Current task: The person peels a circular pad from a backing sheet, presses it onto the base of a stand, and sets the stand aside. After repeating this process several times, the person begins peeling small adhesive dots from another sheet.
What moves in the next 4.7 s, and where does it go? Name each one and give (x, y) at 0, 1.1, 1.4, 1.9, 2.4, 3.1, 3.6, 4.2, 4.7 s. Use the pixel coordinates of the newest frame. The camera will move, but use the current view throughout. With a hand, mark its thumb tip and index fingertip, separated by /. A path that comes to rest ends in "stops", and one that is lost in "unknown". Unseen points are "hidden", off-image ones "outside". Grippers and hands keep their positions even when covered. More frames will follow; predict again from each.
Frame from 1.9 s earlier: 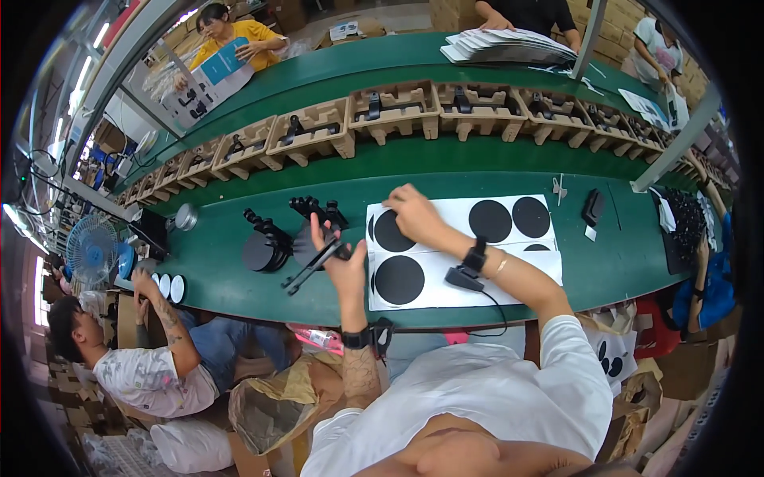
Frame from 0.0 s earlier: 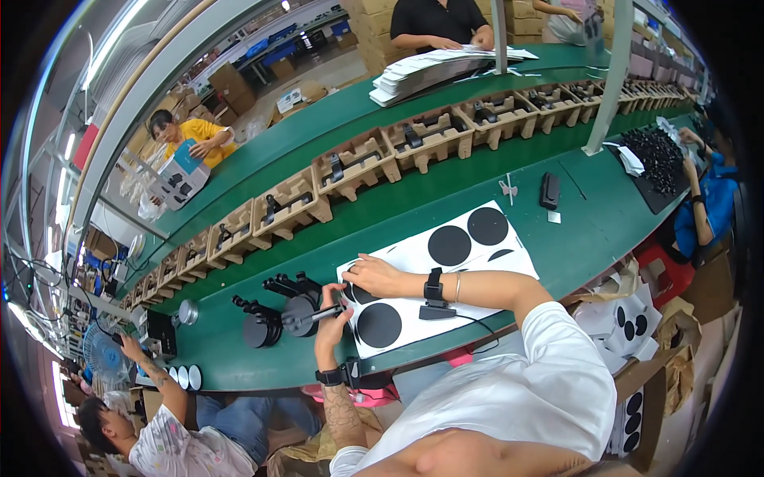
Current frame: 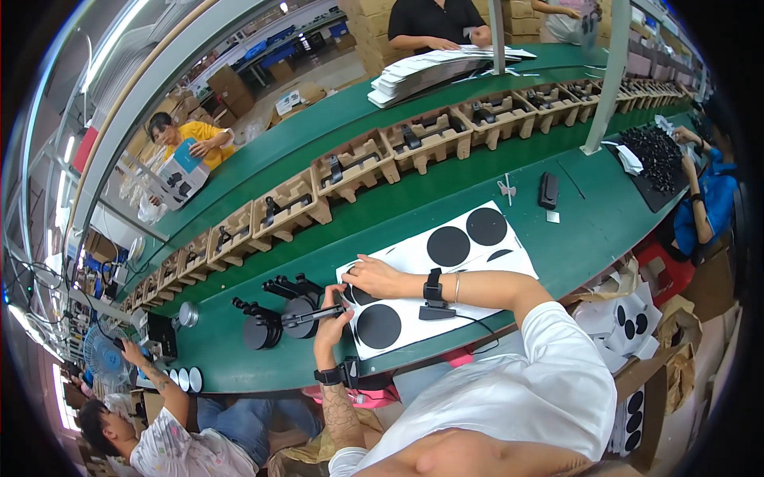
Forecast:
black stand with round base: (327, 312) (331, 307) (357, 328) (367, 323) (373, 324) (351, 327) (355, 318) (397, 142) hidden
black circular pad: (362, 290) (418, 303) (382, 321) (383, 319) (381, 321) (354, 326) (360, 315) (402, 141) hidden
left hand: (350, 314)/(338, 289) (289, 310)/(305, 269) (312, 342)/(324, 278) (320, 348)/(331, 274) (348, 344)/(340, 275) (336, 348)/(313, 293) (361, 336)/(344, 288) (307, 329)/(280, 317) (316, 327)/(288, 309)
right hand: (360, 283)/(349, 277) (432, 292)/(446, 278) (402, 312)/(415, 299) (404, 309)/(421, 295) (407, 312)/(425, 296) (398, 301)/(421, 281) (393, 317)/(376, 314) (414, 146)/(413, 134) (420, 147)/(428, 137)

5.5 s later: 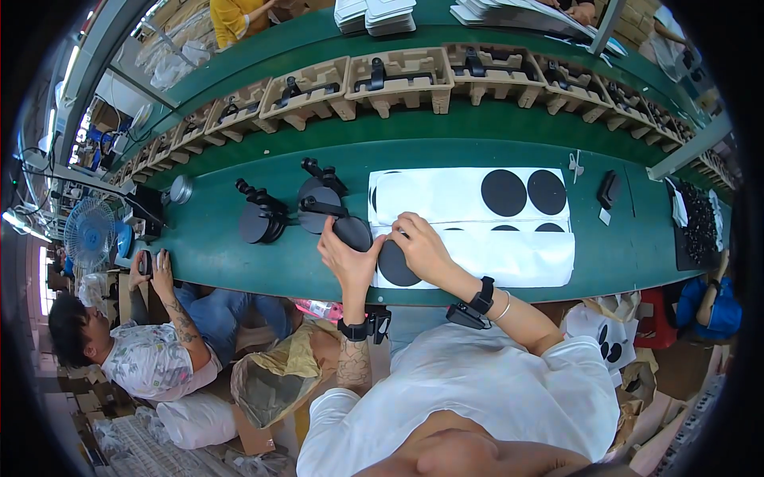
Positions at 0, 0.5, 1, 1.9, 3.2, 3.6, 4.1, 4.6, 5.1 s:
black stand with round base: (349, 231) (358, 230) (363, 228) (440, 269) (399, 247) (401, 226) (516, 54) (535, 74) (535, 74)
black stand with round base: (318, 203) (318, 203) (318, 203) (318, 203) (318, 203) (318, 203) (324, 197) (332, 191) (352, 208)
black circular pad: (399, 264) (402, 262) (449, 236) (439, 253) (395, 242) (405, 222) (514, 53) hidden hidden
white backing sheet: (477, 258) (477, 258) (477, 258) (477, 258) (477, 258) (477, 258) (477, 258) (477, 258) (554, 236)
left hand: (381, 238)/(331, 218) (385, 238)/(334, 217) (386, 234)/(336, 213) (358, 265)/(433, 194) (348, 264)/(382, 192) (399, 244)/(373, 180) (344, 211)/(305, 186) (351, 213)/(318, 181) (348, 216)/(334, 195)
right hand: (406, 245)/(393, 235) (407, 242)/(398, 231) (456, 211)/(460, 211) (480, 251)/(482, 244) (449, 228)/(470, 202) (436, 250)/(430, 224) (520, 59)/(522, 43) (511, 109)/(533, 87) (588, 259)/(597, 248)

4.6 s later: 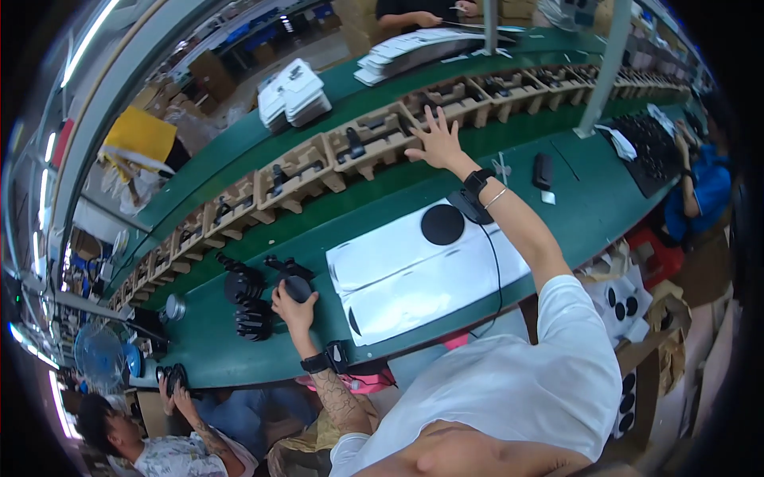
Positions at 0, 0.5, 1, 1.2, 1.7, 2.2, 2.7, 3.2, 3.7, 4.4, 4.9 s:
black stand with round base: (296, 287) (312, 295) (344, 316) (359, 307) (390, 277) (386, 277) stops
black circular pad: hidden hidden (505, 238) (505, 238) (494, 240) (523, 227) (478, 197) (476, 197) (519, 178) (469, 194) (484, 181)
white backing sheet: (432, 292) (472, 258) hidden hidden hidden hidden hidden hidden hidden hidden hidden
left hand: (318, 300)/(282, 282) (307, 305)/(293, 291) (326, 326)/(328, 301) (345, 319)/(344, 294) (376, 290)/(374, 265) (365, 287)/(370, 262) (361, 275)/(374, 258) (365, 276)/(378, 261) stops
right hand: (411, 155)/(423, 125) (538, 245)/(542, 230) (582, 251)/(587, 247) (589, 256)/(591, 251) (498, 240)/(483, 232) (533, 220)/(532, 213) (493, 185)/(500, 179) (491, 189)/(499, 185) (522, 181)/(531, 182) (477, 186)/(482, 182) (487, 179)/(492, 177)

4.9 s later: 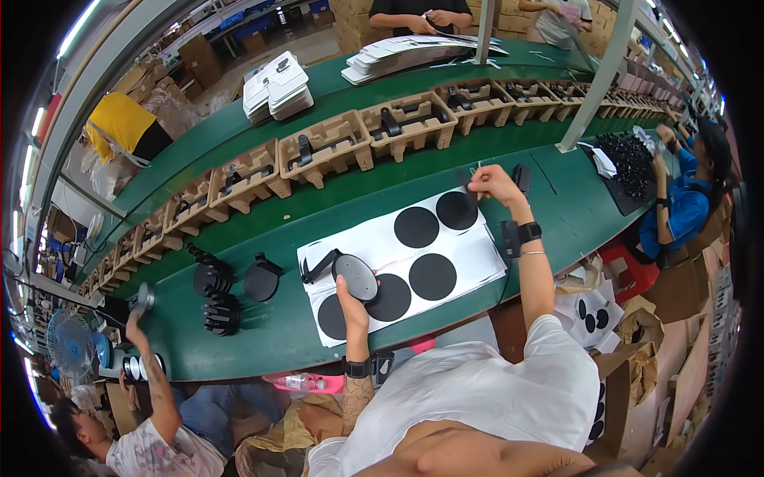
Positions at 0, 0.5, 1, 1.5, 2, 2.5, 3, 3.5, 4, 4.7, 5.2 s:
black stand with round base: (353, 278) (354, 277) (349, 283) (361, 290) (366, 291) (369, 290) (352, 274) (386, 163) (397, 114) (410, 112) (410, 112)
black stand with round base: (261, 280) (261, 280) (261, 280) (261, 280) (261, 280) (261, 280) (261, 280) (261, 280) (263, 272) (335, 255) (345, 248)
black circular pad: (466, 188) (459, 190) (434, 224) (380, 285) (380, 286) (380, 289) (355, 274) (390, 162) hidden hidden hidden
left hand: (335, 276)/(352, 262) (335, 275)/(353, 262) (318, 291)/(340, 262) (322, 301)/(359, 251) (325, 304)/(357, 243) (369, 322)/(353, 244) (332, 301)/(323, 243) (294, 276)/(263, 260) (280, 286)/(248, 266) (315, 258)/(325, 245) (328, 247)/(336, 241)
right hand: (469, 186)/(474, 185) (469, 187)/(474, 188) (459, 220)/(467, 218) (416, 275)/(427, 276) (415, 279)/(428, 276) (405, 271)/(420, 270) (392, 272)/(406, 239) (410, 170)/(406, 150) (402, 114)/(402, 107) (460, 202)/(442, 196) (463, 198)/(459, 194)

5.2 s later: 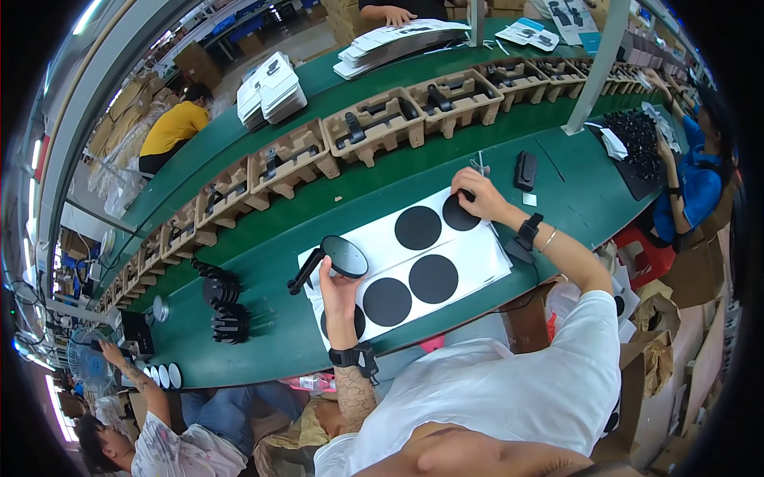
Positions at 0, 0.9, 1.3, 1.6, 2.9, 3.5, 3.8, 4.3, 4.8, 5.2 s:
black stand with round base: (343, 256) (332, 323) (320, 339) (320, 339) (323, 313) (348, 118) (358, 124) hidden hidden hidden
black circular pad: (461, 211) (367, 305) (358, 309) (357, 307) (349, 295) (351, 117) hidden hidden hidden hidden
white backing sheet: (384, 238) (384, 238) (384, 238) (384, 238) (384, 238) (384, 238) (384, 238) (384, 238) (586, 208) hidden
left hand: (325, 258)/(334, 250) (303, 311)/(323, 263) (305, 326)/(323, 270) (306, 327)/(323, 270) (326, 311)/(318, 265) (375, 292)/(347, 270) (378, 291)/(352, 271) (383, 287)/(358, 266) (371, 278)/(342, 263) (361, 285)/(332, 272)
right hand: (463, 195)/(458, 192) (414, 292)/(420, 286) (408, 293)/(414, 287) (409, 294)/(415, 287) (402, 284)/(395, 272) (354, 102)/(356, 95) (357, 125)/(366, 117) (446, 241)/(460, 213) (617, 255)/(622, 255) (602, 284)/(612, 278)

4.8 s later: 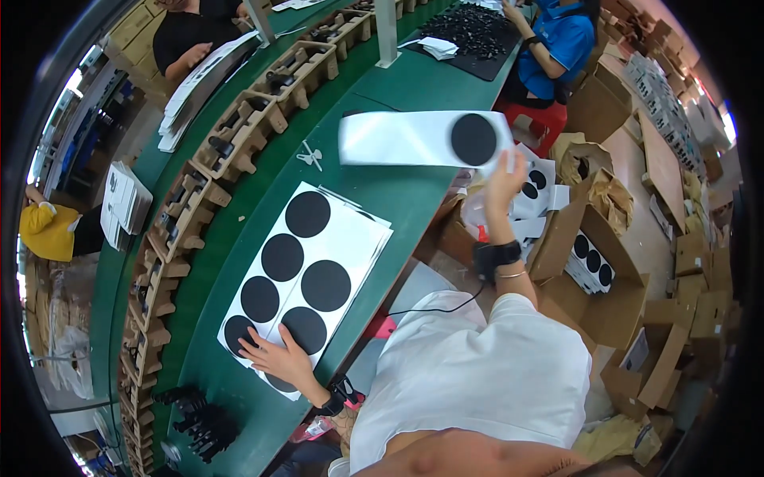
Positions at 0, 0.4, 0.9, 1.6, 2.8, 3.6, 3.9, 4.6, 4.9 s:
black stand with round base: hidden hidden hidden hidden (242, 423) (247, 414) (246, 418) (236, 426) (227, 401)
black circular pad: (326, 285) (326, 285) (324, 308) (380, 219) (258, 388) (263, 388) (255, 403) (239, 416) (230, 389)
left hand: (278, 325)/(247, 327) (275, 337)/(245, 341) (280, 343)/(249, 349) (235, 458)/(214, 473) (229, 460)/(199, 399) (234, 460)/(202, 396) (240, 455)/(196, 401) (237, 449)/(196, 406) (249, 420)/(200, 387)
right hand: (504, 153)/(509, 150) (508, 184)/(515, 172) (312, 304)/(300, 310) (370, 196)/(370, 206) (268, 384)/(267, 374) (275, 385)/(280, 374) (276, 385)/(278, 374) (265, 374)/(248, 354) (255, 384)/(234, 388)

